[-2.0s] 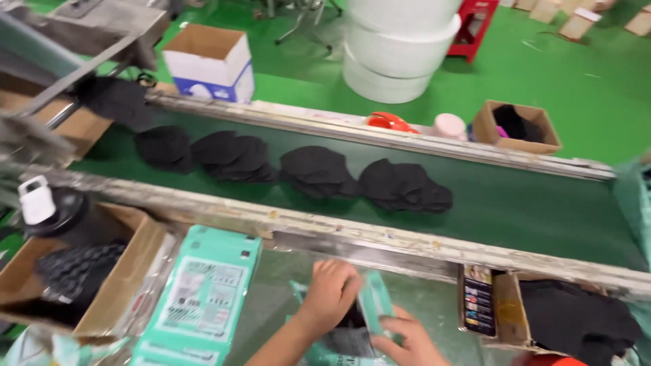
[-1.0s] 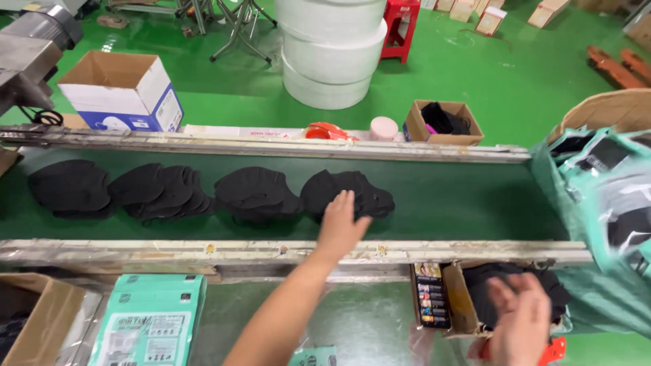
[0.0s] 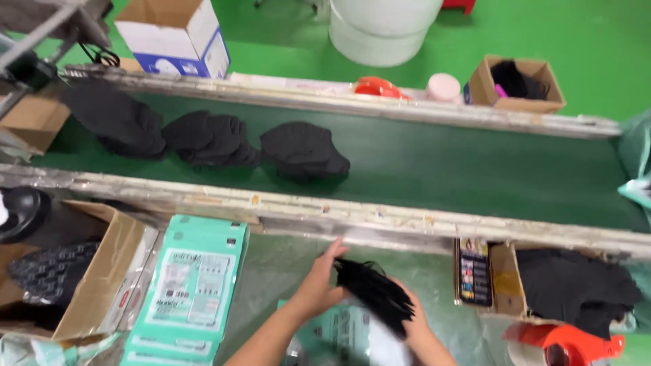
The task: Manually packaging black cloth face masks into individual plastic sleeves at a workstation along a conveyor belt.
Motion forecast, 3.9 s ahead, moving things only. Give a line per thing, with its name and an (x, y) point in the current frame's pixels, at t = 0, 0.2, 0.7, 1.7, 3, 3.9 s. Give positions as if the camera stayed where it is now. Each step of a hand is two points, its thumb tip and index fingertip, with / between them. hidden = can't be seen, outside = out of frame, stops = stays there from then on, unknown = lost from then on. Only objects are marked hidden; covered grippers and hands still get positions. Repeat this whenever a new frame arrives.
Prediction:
stack of black masks: (374, 293) (368, 284) (381, 283) (397, 278) (354, 345) outside
stack of black masks: (303, 150) (303, 150) (303, 150) (303, 150) (303, 150) (393, 172)
teal plastic sleeve: (191, 285) (191, 285) (191, 285) (328, 268) (357, 345) outside
left hand: (357, 307)/(351, 255) (355, 319)/(354, 256) (265, 257)/(266, 248) (328, 321)/(334, 313) (371, 314)/(368, 305) (410, 197)/(406, 170)
right hand: (379, 305)/(387, 275) (366, 314)/(391, 261) (381, 296)/(377, 280) (379, 293)/(382, 280) (377, 314)/(374, 301) (590, 306)/(583, 292)

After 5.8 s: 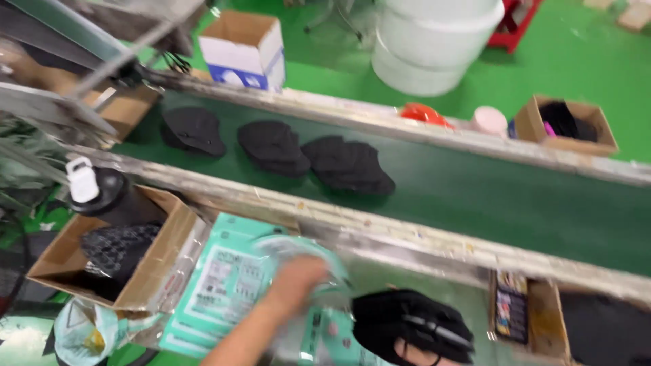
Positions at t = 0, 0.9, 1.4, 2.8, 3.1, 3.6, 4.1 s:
stack of black masks: (347, 165) (347, 165) (347, 165) (414, 314) (400, 308) (390, 329) (400, 314)
teal plastic sleeve: (301, 266) (381, 352) (385, 352) hidden hidden hidden hidden
left hand: (315, 278)/(317, 275) (398, 315)/(396, 310) (396, 325)/(394, 318) (377, 346)/(381, 281) (380, 348)/(385, 281) (345, 304)/(354, 282) (255, 254)/(244, 244)

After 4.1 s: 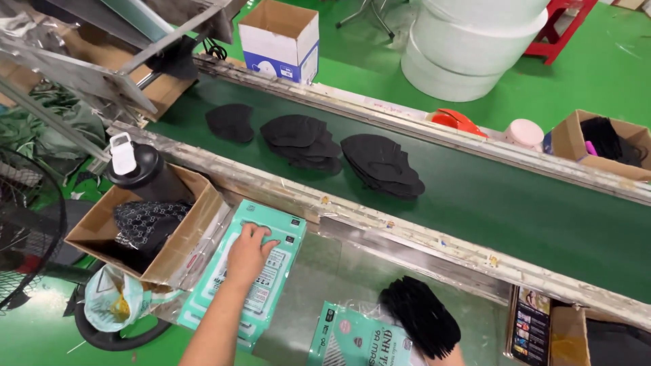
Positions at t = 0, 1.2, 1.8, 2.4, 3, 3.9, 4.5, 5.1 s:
stack of black masks: (420, 315) (435, 317) (383, 326) (390, 345) hidden hidden hidden hidden
stack of black masks: (381, 165) (381, 165) (381, 165) (381, 165) (378, 176) (401, 318) (416, 307) (425, 305)
teal plastic sleeve: (250, 264) (362, 283) (376, 322) (386, 346) hidden hidden hidden hidden
teal plastic sleeve: hidden (258, 259) (258, 259) (258, 259) (258, 259) (258, 259) (255, 262) (353, 276)
left hand: (277, 243)/(267, 233) (397, 318)/(399, 300) (398, 296)/(394, 293) (407, 321)/(404, 310) (397, 207)/(393, 174) (379, 307)/(384, 270) (268, 231)/(266, 223) (355, 318)/(362, 313)
right hand: (414, 329)/(414, 307) (398, 331)/(401, 309) (395, 346)/(391, 336) (410, 330)/(408, 320) outside (403, 325)/(407, 300) (405, 329)/(409, 306) (405, 315)/(409, 302)

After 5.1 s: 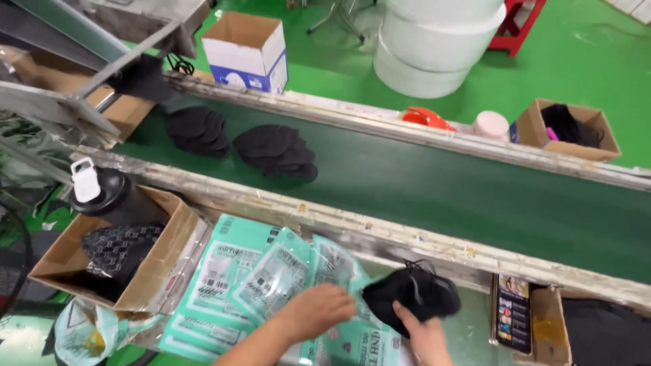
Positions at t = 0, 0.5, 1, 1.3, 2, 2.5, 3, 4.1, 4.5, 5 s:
stack of black masks: (412, 297) (387, 302) (354, 329) (365, 349) (370, 352) (368, 327) hidden hidden hidden hidden
stack of black masks: (275, 151) (275, 151) (275, 151) (275, 151) (275, 151) (275, 151) (349, 164) (420, 320) (416, 322) (421, 316)
teal plastic sleeve: (336, 277) (358, 330) (356, 327) (369, 346) (373, 350) (375, 327) hidden hidden hidden hidden
teal plastic sleeve: (275, 277) (275, 277) (275, 277) (275, 277) (275, 277) (275, 277) (275, 277) (275, 277) (294, 289) (356, 296)
left hand: (343, 318)/(350, 312) (355, 276)/(351, 272) (377, 283)/(369, 280) (383, 320)/(375, 313) (383, 316)/(379, 311) (378, 295)/(373, 289) (363, 196)/(359, 162) (339, 283)/(340, 270) (323, 270)/(316, 266) (374, 336)/(383, 333)
right hand: (395, 308)/(398, 294) (397, 317)/(391, 302) (382, 330)/(377, 317) (382, 329)/(383, 318) (386, 320)/(383, 313) (406, 328)/(407, 322) (562, 329)/(558, 321) (414, 340)/(410, 328) (408, 328)/(415, 307) (400, 332)/(398, 331)

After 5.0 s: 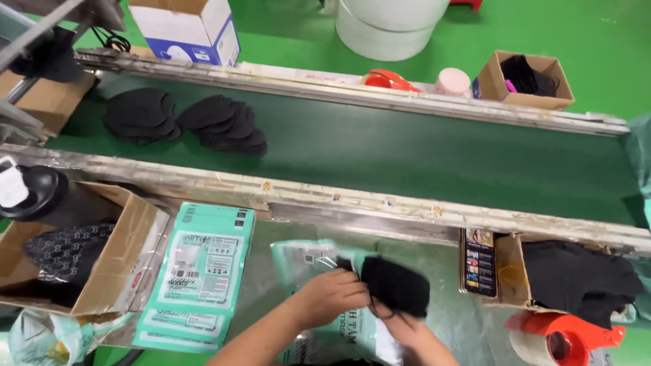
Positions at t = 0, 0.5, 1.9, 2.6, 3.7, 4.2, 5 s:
stack of black masks: (395, 286) (358, 314) (356, 302) (369, 297) hidden hidden hidden
stack of black masks: (222, 124) (222, 124) (222, 124) (222, 124) (367, 287) (367, 281) (366, 272)
teal plastic sleeve: (317, 274) (338, 323) (374, 327) (394, 318) hidden hidden hidden
teal plastic sleeve: (200, 264) (200, 264) (200, 264) (200, 264) (200, 264) (200, 264) (291, 256)
left hand: (349, 310)/(358, 307) (356, 279)/(353, 276) (351, 280)/(351, 279) (360, 269)/(359, 253) (353, 318)/(350, 253) (262, 247)/(265, 234) (309, 296)/(313, 290)
right hand: (376, 303)/(374, 302) (360, 319)/(353, 307) (385, 305)/(389, 302) (410, 294)/(410, 292) (370, 313)/(396, 262) unknown

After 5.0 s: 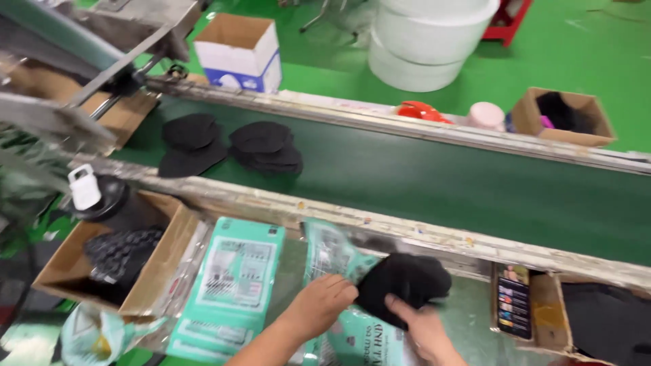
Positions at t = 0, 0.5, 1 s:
stack of black masks: (403, 287) (391, 299) (361, 315)
teal plastic sleeve: (334, 262) (358, 322) (368, 309)
left hand: (344, 306)/(348, 300) (361, 279)/(357, 277) (381, 280)/(373, 277)
right hand: (391, 301)/(388, 292) (401, 313)/(393, 301) (397, 322)/(400, 318)

